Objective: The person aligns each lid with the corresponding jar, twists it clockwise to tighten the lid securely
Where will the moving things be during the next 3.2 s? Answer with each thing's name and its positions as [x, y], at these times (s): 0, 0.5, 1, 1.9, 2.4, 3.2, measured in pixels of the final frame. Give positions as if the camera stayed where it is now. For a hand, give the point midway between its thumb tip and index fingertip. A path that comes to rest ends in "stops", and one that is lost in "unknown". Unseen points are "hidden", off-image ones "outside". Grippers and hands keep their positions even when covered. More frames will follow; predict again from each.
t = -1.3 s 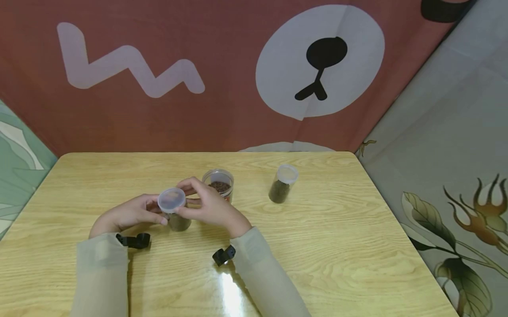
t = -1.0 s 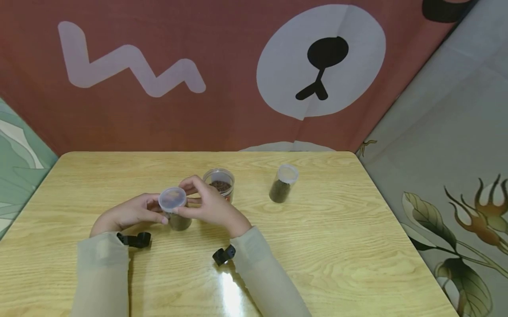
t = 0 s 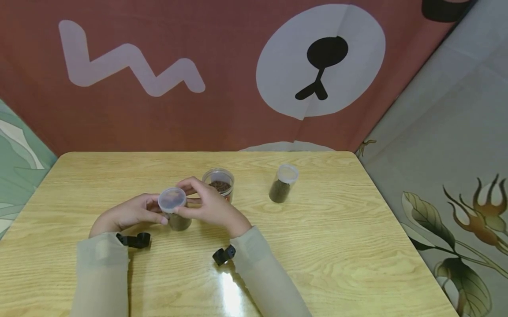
translucent round plastic lid: [172, 199] [172, 199] [173, 200] [173, 198] [171, 192] [170, 182]
small clear jar with dark contents: [178, 218] [178, 217] [179, 219] [179, 217] [176, 212] [174, 203]
left hand: [175, 213] [175, 212] [175, 213] [174, 212] [173, 207] [171, 195]
right hand: [176, 198] [175, 198] [175, 199] [175, 197] [174, 190] [179, 184]

